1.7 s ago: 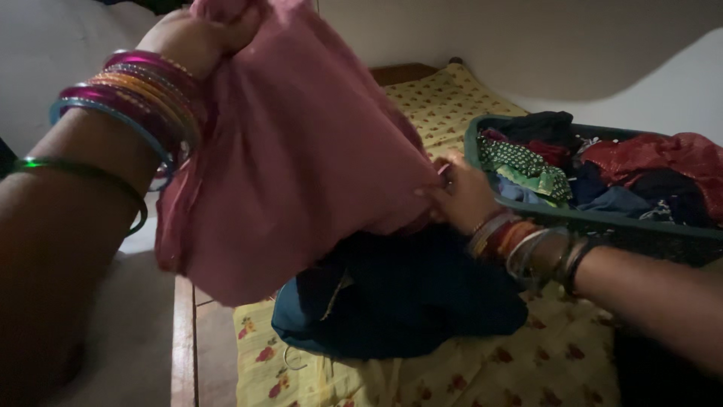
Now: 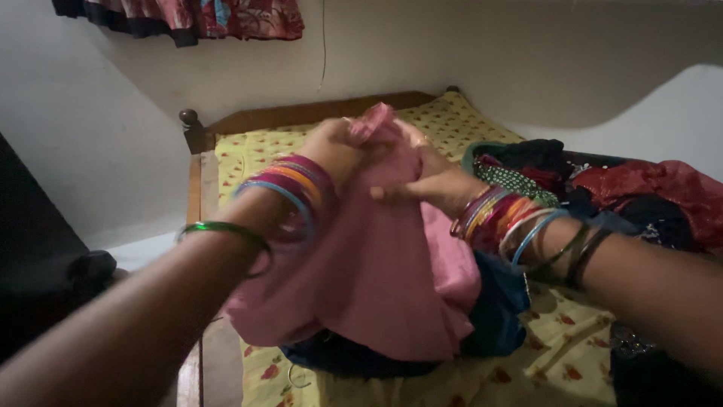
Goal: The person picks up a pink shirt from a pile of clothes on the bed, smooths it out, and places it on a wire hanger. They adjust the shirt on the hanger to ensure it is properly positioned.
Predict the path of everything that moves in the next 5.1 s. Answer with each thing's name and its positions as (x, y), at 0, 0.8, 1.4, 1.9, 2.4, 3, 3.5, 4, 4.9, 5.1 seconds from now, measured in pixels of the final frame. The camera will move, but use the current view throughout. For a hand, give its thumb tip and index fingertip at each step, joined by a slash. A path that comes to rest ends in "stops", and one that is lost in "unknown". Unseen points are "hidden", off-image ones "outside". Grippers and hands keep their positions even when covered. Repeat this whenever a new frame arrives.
pink shirt: (367, 254) (380, 273) (384, 284) (373, 275) (366, 288) (360, 250) (358, 97) (353, 182) (351, 220) (351, 223)
left hand: (370, 149)/(376, 142) (388, 225)/(364, 220) (371, 252)/(369, 228) (317, 265)/(300, 235) (283, 275)/(268, 266) (291, 201)/(273, 187) (247, 58)/(243, 53) (271, 160)/(268, 154) (293, 289)/(279, 279) (281, 271)/(280, 255)
right hand: (379, 200)/(380, 132) (416, 209)/(411, 190) (423, 217)/(404, 206) (439, 205)/(420, 198) (436, 263)/(444, 235) (387, 166)/(386, 175) (418, 60)/(415, 51) (419, 166)/(408, 154) (443, 264)/(430, 254) (445, 256)/(428, 246)

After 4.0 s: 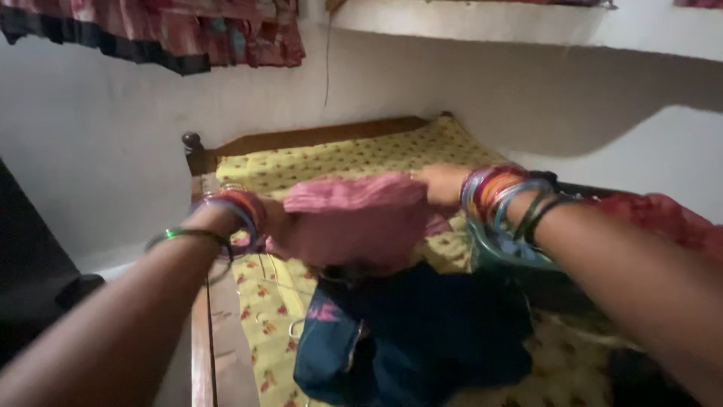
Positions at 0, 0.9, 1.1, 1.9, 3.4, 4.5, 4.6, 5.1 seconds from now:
pink shirt: (356, 220) (353, 260) (354, 263) (355, 270) (357, 295) (346, 275) stops
left hand: (274, 197)/(271, 190) (290, 331)/(276, 319) (279, 312)/(278, 294) (257, 346)/(258, 330) (263, 406)/(265, 403) (282, 368)/(288, 351) (280, 382)/(291, 358) (282, 376)/(284, 355)
right hand: (423, 207)/(412, 193) (447, 309)/(434, 298) (450, 301)/(433, 289) (457, 298)/(437, 291) (468, 380)/(459, 369) (419, 321)/(415, 317) (420, 323)/(415, 318) (414, 329)/(409, 325)

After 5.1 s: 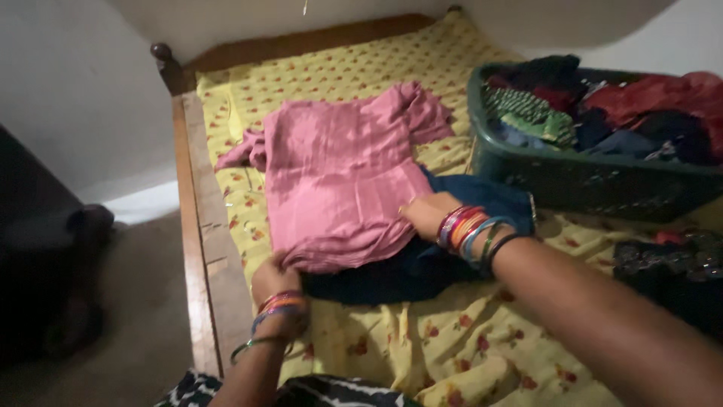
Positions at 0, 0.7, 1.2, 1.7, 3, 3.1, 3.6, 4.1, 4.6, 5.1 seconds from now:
pink shirt: (341, 175) (343, 185) (347, 186) (346, 189) (341, 168) (342, 163) (346, 161) (348, 167) (348, 170) (351, 176)
left hand: (288, 266)/(288, 249) (308, 285)/(320, 257) (308, 291)/(320, 257) (306, 289)/(316, 259) (287, 249)/(296, 222) (290, 227)/(297, 205) (318, 192)/(325, 175) (312, 242)/(300, 213) (324, 254)/(311, 227) (288, 245)/(278, 223)
right hand: (412, 217)/(407, 215) (398, 245)/(390, 239) (391, 251)/(392, 249) (390, 253)/(392, 250) (403, 229)/(397, 217) (403, 228)/(398, 212) (349, 271)/(351, 217) (387, 226)/(369, 209) (362, 266)/(356, 214) (348, 230)/(343, 230)

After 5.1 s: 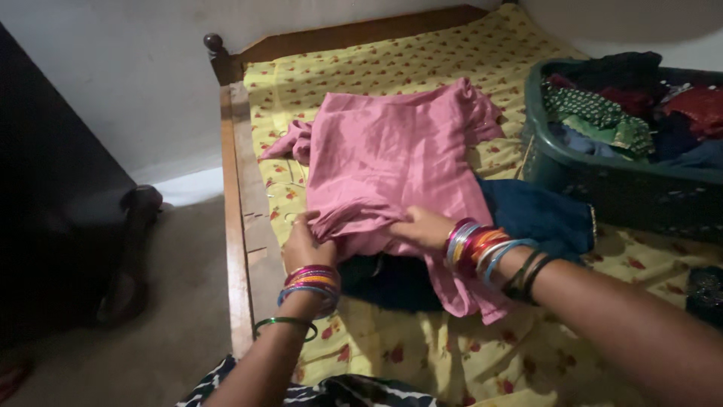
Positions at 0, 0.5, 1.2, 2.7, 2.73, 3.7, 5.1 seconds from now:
pink shirt: (393, 175) (381, 177) (383, 176) (408, 165) (409, 165) (391, 171) (391, 171)
left hand: (325, 239)/(316, 216) (334, 252)/(326, 244) (350, 244)/(337, 238) (384, 307)/(354, 258) (383, 305)/(351, 258) (330, 284)/(298, 255) (316, 245)/(296, 224)
right hand: (386, 229)/(380, 229) (407, 227)/(400, 229) (396, 226)/(395, 199) (440, 239)/(450, 201) (435, 238)/(448, 198) (388, 307)/(343, 272) (322, 243)/(324, 217)

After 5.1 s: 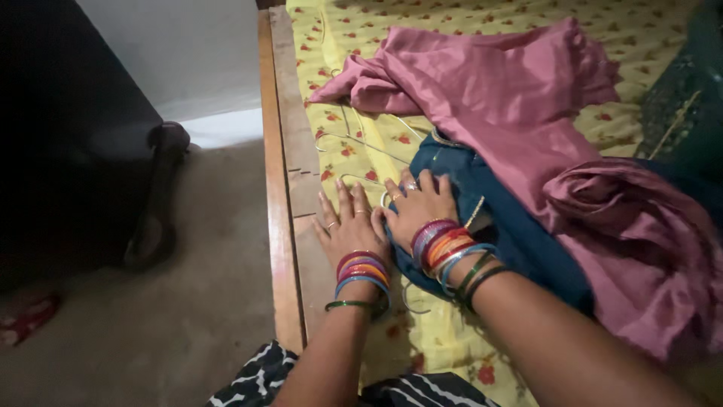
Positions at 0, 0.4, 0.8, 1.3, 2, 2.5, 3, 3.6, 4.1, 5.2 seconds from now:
wire hanger: (390, 232) (390, 232) (390, 232) (385, 237) (372, 225) (361, 211) (358, 178) (361, 143) (413, 79) (499, 95)
left hand: (376, 210)/(355, 182) (375, 195)/(356, 166) (380, 192)/(360, 172) (373, 199)/(347, 185) (327, 202)/(317, 200) (286, 168)/(295, 167) (271, 117)/(278, 118) (289, 34)/(289, 19) (347, 104)/(332, 70) (415, 71)/(419, 67)
right hand: (384, 209)/(388, 178) (387, 206)/(390, 177) (386, 202)/(394, 184) (384, 214)/(389, 189) (392, 222)/(393, 200) (399, 224)/(393, 182) (393, 178)/(389, 155) (412, 136)/(404, 130) (449, 102)/(436, 101) (516, 101)/(511, 72)

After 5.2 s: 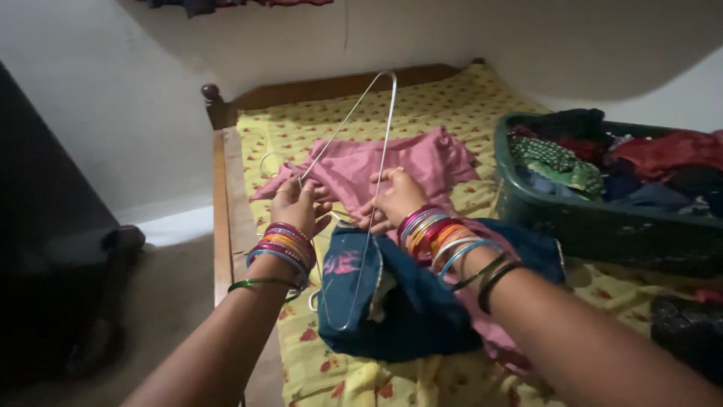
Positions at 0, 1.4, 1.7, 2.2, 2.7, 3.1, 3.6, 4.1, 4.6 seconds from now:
pink shirt: (412, 187) (412, 187) (404, 211) (402, 215) (404, 208) (397, 212) (398, 207) (398, 208) (380, 213)
wire hanger: (352, 198) (336, 234) (334, 242) (334, 244) (342, 239) (358, 242) (372, 244) (373, 247) (358, 235)
left hand: (309, 184)/(313, 180) (302, 187)/(317, 184) (303, 196)/(316, 194) (307, 201)/(319, 199) (314, 198)/(325, 195) (345, 194)/(351, 192) (362, 198)/(368, 193) (365, 200)/(371, 196) (332, 185)/(342, 190)
right hand: (375, 197)/(373, 179) (370, 243)/(375, 218) (429, 287)/(440, 221) (467, 271)/(476, 244) (446, 209)/(439, 201) (418, 172)/(412, 173) (381, 192)/(369, 203) (374, 200)/(369, 204) (388, 207)/(396, 201)

